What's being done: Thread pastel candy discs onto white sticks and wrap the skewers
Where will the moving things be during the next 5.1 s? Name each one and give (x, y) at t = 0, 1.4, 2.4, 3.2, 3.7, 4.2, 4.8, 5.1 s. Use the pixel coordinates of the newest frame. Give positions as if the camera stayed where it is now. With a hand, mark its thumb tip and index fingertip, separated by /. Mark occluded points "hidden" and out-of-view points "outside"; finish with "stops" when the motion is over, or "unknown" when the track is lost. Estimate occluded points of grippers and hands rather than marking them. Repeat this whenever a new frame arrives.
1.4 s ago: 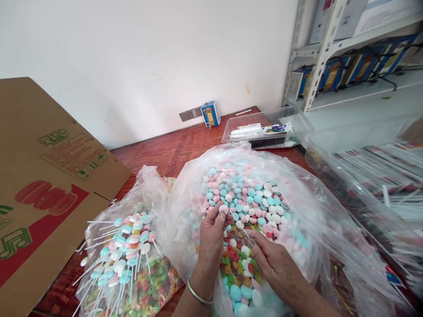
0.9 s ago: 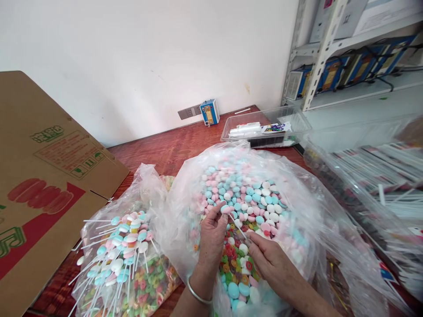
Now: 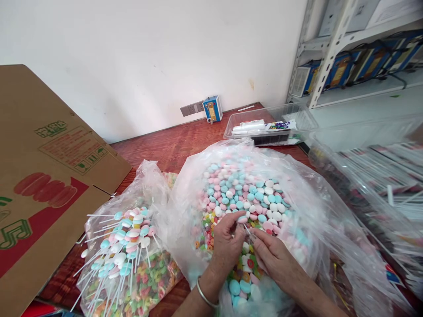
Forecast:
white skewer stick: (249, 232) (242, 237) (238, 240) (234, 240) (231, 246) (230, 246) (230, 242) (232, 242)
pink, white and blue candy disc: (243, 219) (244, 237) (239, 240) (238, 242) (235, 247) (234, 247) (234, 243) (236, 244)
left hand: (242, 227)/(248, 215) (209, 232)/(215, 231) (209, 227)/(208, 214) (205, 237)/(210, 235) (212, 240)/(216, 241) (216, 237)/(220, 237) (213, 236)/(216, 238) (219, 233)/(220, 236)
right hand: (249, 236)/(248, 245) (255, 246)/(262, 262) (250, 248)/(257, 264) (250, 251)/(257, 267) (248, 255)/(255, 270) (244, 255)/(252, 270) (246, 252)/(251, 268) (246, 251)/(251, 267)

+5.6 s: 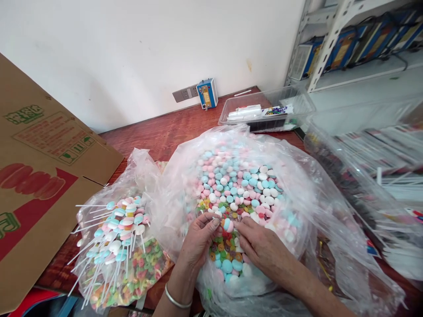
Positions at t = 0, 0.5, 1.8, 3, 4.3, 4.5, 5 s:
white skewer stick: (227, 225) (235, 217) (258, 202) (260, 198) (246, 214) (247, 213) (238, 204)
pink, white and blue candy disc: (228, 225) (238, 220) (258, 202) (259, 198) (245, 213) (245, 212) (238, 203)
orange gummy ring: (217, 219) (232, 215) (254, 198) (257, 194) (241, 209) (242, 208) (234, 201)
blue and pink candy disc: hidden hidden (231, 198) (249, 205) (232, 196) (235, 198) (228, 196)
left hand: (218, 220)/(218, 217) (231, 212)/(232, 214) (227, 201)/(232, 197) (253, 210)/(246, 203) (234, 199)/(234, 196) (237, 201)/(237, 196) (229, 204)/(224, 197)
right hand: (240, 232)/(234, 234) (244, 222)/(247, 237) (261, 208)/(260, 219) (259, 208)/(257, 210) (249, 220)/(257, 234) (249, 217)/(252, 232) (250, 213)/(253, 225)

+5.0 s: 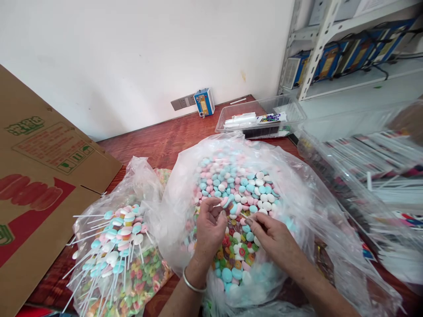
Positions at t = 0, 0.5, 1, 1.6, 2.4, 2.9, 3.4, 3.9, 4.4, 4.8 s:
white skewer stick: (236, 211) (236, 222) (246, 208) (235, 221) (233, 224) (228, 231) (228, 229) (232, 225) (228, 230) (233, 223)
pink, white and blue candy disc: (236, 210) (236, 221) (248, 210) (238, 223) (237, 226) (233, 234) (233, 231) (236, 227) (233, 233) (237, 225)
blue and pink candy disc: (226, 203) (232, 218) (241, 203) (228, 216) (226, 219) (221, 227) (221, 225) (225, 219) (221, 226) (225, 219)
red gummy ring: hidden hidden hidden hidden hidden hidden hidden hidden (208, 223) (217, 229)
left hand: (226, 211)/(222, 204) (229, 205)/(238, 212) (205, 214)/(208, 211) (211, 226)/(214, 225) (223, 242)/(228, 241) (208, 219)/(209, 221) (213, 227)/(203, 211) (226, 246)/(230, 250) (207, 221)/(206, 224) (215, 233)/(218, 231)
right hand: (248, 220)/(251, 232) (242, 228)/(241, 239) (251, 217)/(251, 227) (244, 226)/(249, 239) (244, 230)/(250, 243) (242, 237)/(250, 251) (241, 235)/(248, 250) (245, 231)/(252, 246) (242, 237)/(250, 251) (245, 231)/(251, 245)

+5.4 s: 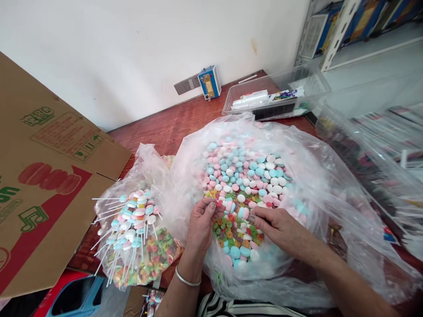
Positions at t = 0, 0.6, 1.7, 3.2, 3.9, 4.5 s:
white skewer stick: (238, 210) (235, 214) (268, 182) (262, 182) (261, 182) (266, 179)
pink, white and blue candy disc: (243, 213) (241, 216) (273, 186) (264, 184) (263, 184) (269, 182)
blue and pink candy disc: (231, 207) (228, 210) (264, 177) (255, 174) (254, 174) (261, 171)
red gummy ring: (219, 205) (220, 206) (261, 173) (252, 171) (251, 171) (259, 166)
white candy disc: hidden hidden hidden (236, 188) (237, 191) (258, 191)
left hand: (215, 203)/(216, 201) (218, 203)/(219, 202) (222, 190)/(226, 189) (235, 191)/(237, 187) (236, 194)/(238, 187) (256, 190)/(256, 187)
right hand: (252, 215)/(260, 229) (249, 219)/(256, 233) (273, 188)/(270, 198) (272, 193)/(271, 203) (272, 193)/(268, 203) (263, 193)/(262, 193)

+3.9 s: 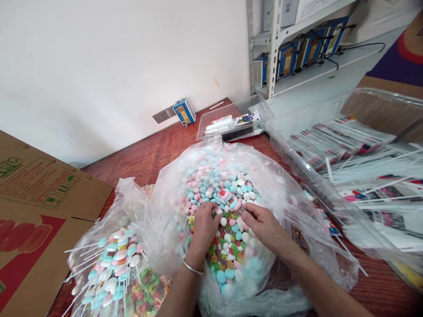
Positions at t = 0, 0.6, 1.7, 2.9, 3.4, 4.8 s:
white skewer stick: (232, 202) (235, 199) (222, 215) (219, 216) (222, 224) (96, 295)
pink, white and blue candy disc: (234, 203) (238, 201) (226, 219) (223, 220) (223, 226) hidden
blue and pink candy disc: (225, 195) (230, 192) (217, 212) (215, 213) (218, 217) hidden
red gummy ring: (223, 193) (228, 188) (213, 208) (210, 209) hidden hidden
white candy disc: (218, 211) (230, 211) (202, 200) (205, 206) (213, 214) hidden
left hand: (218, 214)/(218, 207) (227, 211)/(229, 207) (204, 202)/(202, 197) (201, 200)/(204, 200) (196, 199)/(206, 204) (118, 281)/(107, 265)
right hand: (241, 211)/(241, 220) (234, 212)/(234, 211) (233, 223)/(242, 234) (229, 225)/(231, 236) (228, 234)/(227, 236) outside/(258, 312)

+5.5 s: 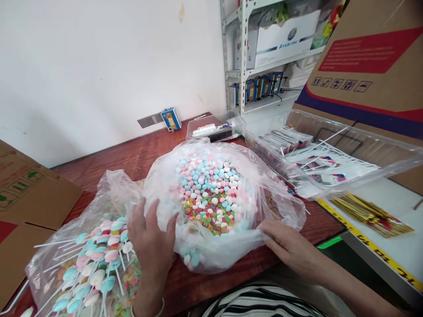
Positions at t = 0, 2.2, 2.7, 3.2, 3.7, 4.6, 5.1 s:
large plastic bag of pastel candies: (211, 201) (210, 190) (209, 196) (201, 176) (205, 170) stops
left hand: (174, 215)/(160, 201) (240, 185)/(242, 182) (239, 191)/(234, 176) (230, 191)/(232, 180) stops
right hand: (261, 235)/(263, 245) (253, 196)/(248, 200) (248, 198)/(243, 186) (231, 187)/(232, 175) (321, 150)/(315, 152) (315, 163)/(311, 164) (319, 170)/(315, 171)

